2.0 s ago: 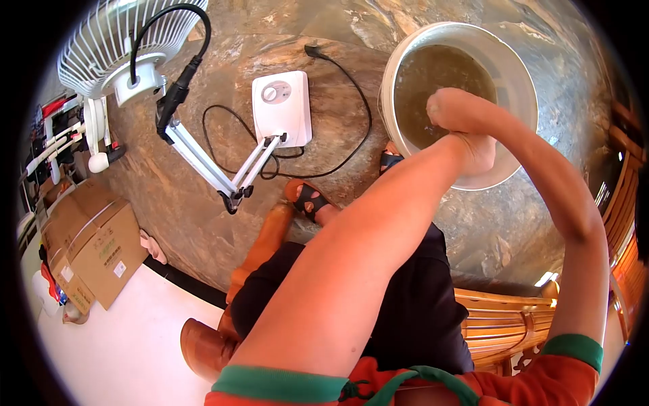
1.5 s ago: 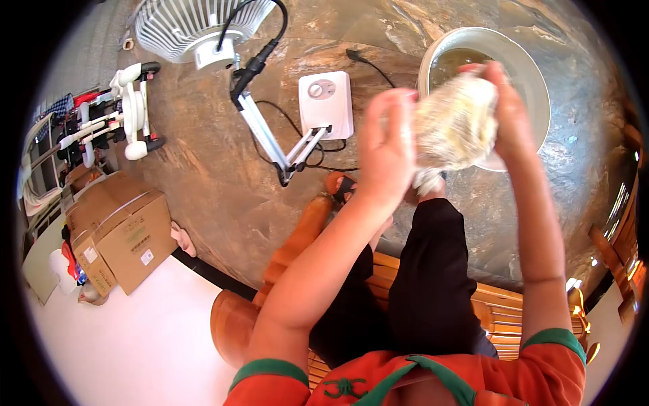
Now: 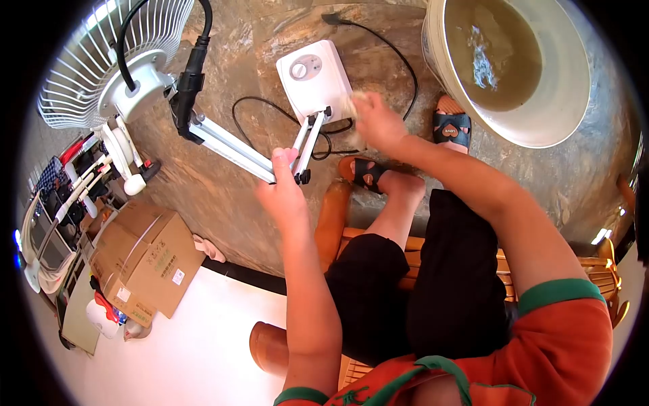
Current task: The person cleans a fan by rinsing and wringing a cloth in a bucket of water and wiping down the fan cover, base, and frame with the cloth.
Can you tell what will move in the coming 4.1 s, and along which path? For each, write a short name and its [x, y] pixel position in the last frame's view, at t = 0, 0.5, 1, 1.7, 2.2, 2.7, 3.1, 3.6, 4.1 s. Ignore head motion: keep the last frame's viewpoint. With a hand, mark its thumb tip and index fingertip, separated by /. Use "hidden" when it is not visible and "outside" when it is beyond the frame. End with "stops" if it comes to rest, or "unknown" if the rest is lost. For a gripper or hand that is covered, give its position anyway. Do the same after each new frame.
pale yellow cloth: [353, 105] [355, 105] [358, 73] [363, 55] [364, 108] [352, 89] [355, 92] [353, 101] [359, 127]
white fan with jointed arm and base: [231, 148] [229, 149] [229, 150] [233, 149] [233, 149] [232, 148] [233, 149] [229, 149] [234, 134]
left hand: [273, 151]/[286, 151] [273, 150]/[289, 151] [274, 149]/[293, 149] [276, 149]/[290, 150] [277, 148]/[289, 149] [276, 150]/[293, 151] [276, 149]/[294, 149] [275, 149]/[290, 150] [276, 137]/[303, 143]
right hand: [360, 122]/[352, 102] [360, 119]/[357, 98] [337, 72]/[327, 51] [333, 64]/[334, 55] [340, 75]/[353, 72] [331, 60]/[343, 65] [346, 66]/[349, 58] [348, 112]/[357, 88] [354, 104]/[352, 105]

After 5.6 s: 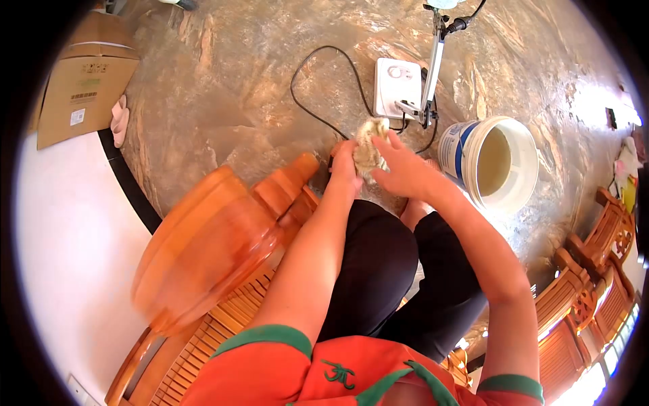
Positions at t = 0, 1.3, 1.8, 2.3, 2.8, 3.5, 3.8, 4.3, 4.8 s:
pale yellow cloth: [370, 147] [372, 112] [388, 117] [373, 93] [388, 106] [380, 119] [387, 112] [390, 97] [389, 110]
left hand: [350, 138]/[361, 136] [370, 101]/[363, 90] [388, 111]/[375, 87] [364, 80]/[359, 78] [383, 97]/[370, 95] [375, 115]/[368, 111] [381, 103]/[373, 101] [386, 90]/[379, 88] [386, 103]/[376, 101]
right hand: [376, 173]/[378, 140] [424, 121]/[432, 99] [425, 119]/[433, 99] [425, 117]/[430, 101] [425, 116]/[430, 99] [424, 112]/[426, 89] stops

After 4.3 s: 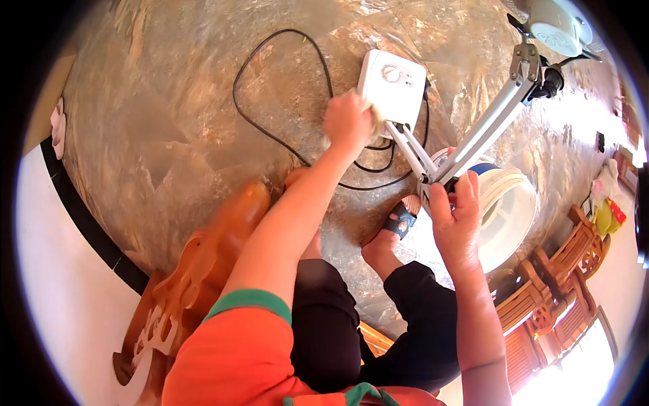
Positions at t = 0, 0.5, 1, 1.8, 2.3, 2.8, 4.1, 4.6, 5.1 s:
pale yellow cloth: [372, 118] [367, 134] [373, 87] [366, 102] [378, 97] [343, 123] [372, 148] [362, 134] [372, 155]
left hand: [369, 108]/[358, 102] [365, 123]/[351, 117] [371, 69]/[355, 63] [378, 111]/[360, 77] [383, 85]/[361, 56] [389, 143]/[376, 102] [381, 131]/[355, 96] [356, 109]/[340, 111] [371, 138]/[371, 136]

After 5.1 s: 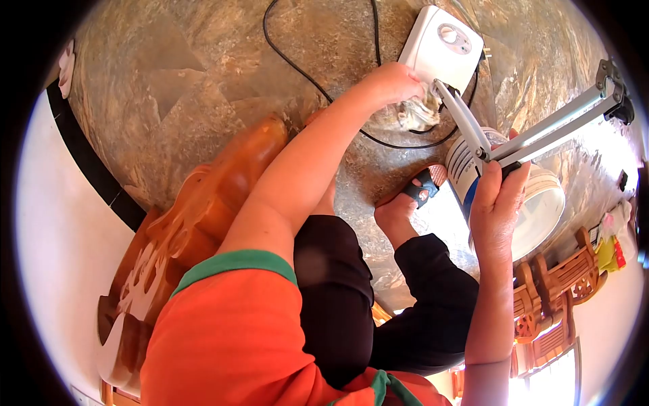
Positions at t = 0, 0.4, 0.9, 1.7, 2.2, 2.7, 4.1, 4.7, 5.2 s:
pale yellow cloth: [414, 112] [426, 131] [427, 128] [437, 131] [439, 130] [409, 109] [399, 30] [417, 29] [423, 28]
white fan with jointed arm and base: [548, 127] [546, 125] [547, 126] [548, 125] [547, 123] [550, 126] [561, 124] stops
left hand: [417, 93]/[415, 91] [438, 106]/[446, 106] [438, 102]/[444, 103] [440, 102]/[446, 100] [440, 99]/[436, 104] [402, 74]/[398, 85] [428, 54]/[434, 50] [419, 65]/[436, 61] [438, 62]/[447, 60]

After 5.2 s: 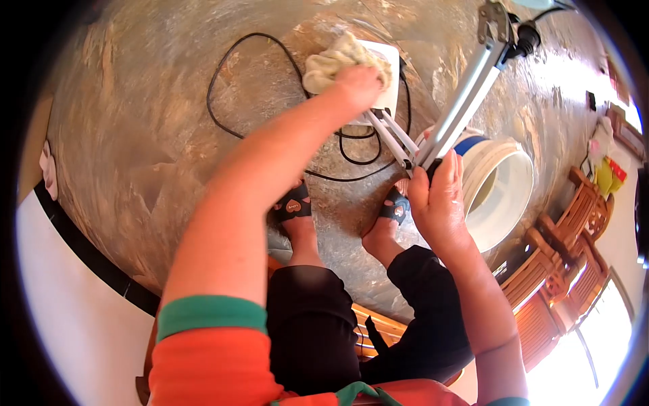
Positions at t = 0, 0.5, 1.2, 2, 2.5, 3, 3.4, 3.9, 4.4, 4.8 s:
pale yellow cloth: [337, 65] [329, 68] [332, 73] [344, 44] [332, 53] [354, 266] [525, 274] [479, 184] [483, 175] [504, 215]
left hand: [360, 91]/[368, 85] [362, 85]/[368, 79] [375, 70]/[375, 63] [344, 55]/[363, 42] [337, 79]/[333, 71] [382, 243]/[380, 222] [553, 289]/[557, 264] [505, 208]/[502, 187] [517, 204]/[488, 185] [511, 181]/[510, 193]
right hand: [416, 174]/[431, 144] [415, 175]/[432, 139] [414, 175]/[432, 137] [413, 176]/[434, 136] [409, 174]/[433, 137] [439, 205]/[457, 171] [548, 248]/[534, 233] [474, 201]/[496, 184] [475, 187]/[472, 180] [513, 229]/[515, 216]

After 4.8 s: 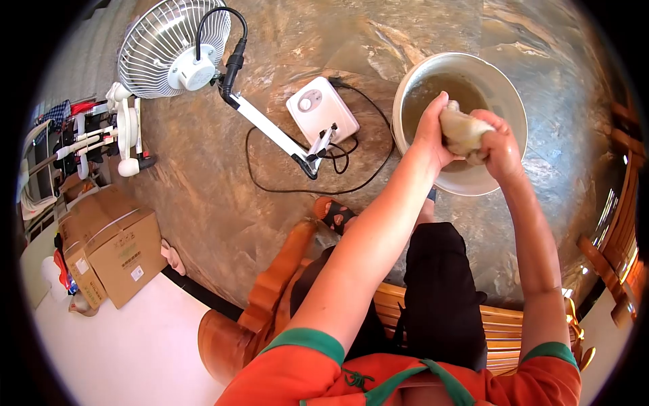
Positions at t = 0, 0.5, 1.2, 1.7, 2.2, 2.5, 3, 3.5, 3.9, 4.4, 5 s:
pale yellow cloth: [463, 132] [461, 137] [468, 119] [475, 129] [478, 146] [477, 145] [475, 144] [374, 220] [290, 204] [279, 124] [273, 123]
white fan with jointed arm and base: [264, 125] [264, 125] [264, 125] [264, 125] [264, 125] [264, 125] [264, 125] [264, 125] [264, 125] [269, 71] [250, 90]
left hand: [443, 94]/[467, 104] [449, 108]/[464, 113] [462, 114]/[457, 102] [495, 159]/[496, 157] [499, 159]/[499, 151] [507, 158]/[505, 151] [514, 212]/[520, 206] [312, 268]/[318, 215] [271, 270]/[274, 225] [270, 149]/[300, 127] [254, 157]/[290, 138]
right hand: [481, 140]/[467, 125] [468, 107]/[450, 109] [483, 98]/[466, 96] [445, 118]/[441, 129] [444, 154]/[440, 161] [439, 148]/[433, 151] [476, 100]/[462, 126] [397, 104]/[428, 101] [340, 154]/[300, 145] [246, 123]/[278, 88] [257, 128]/[269, 107]

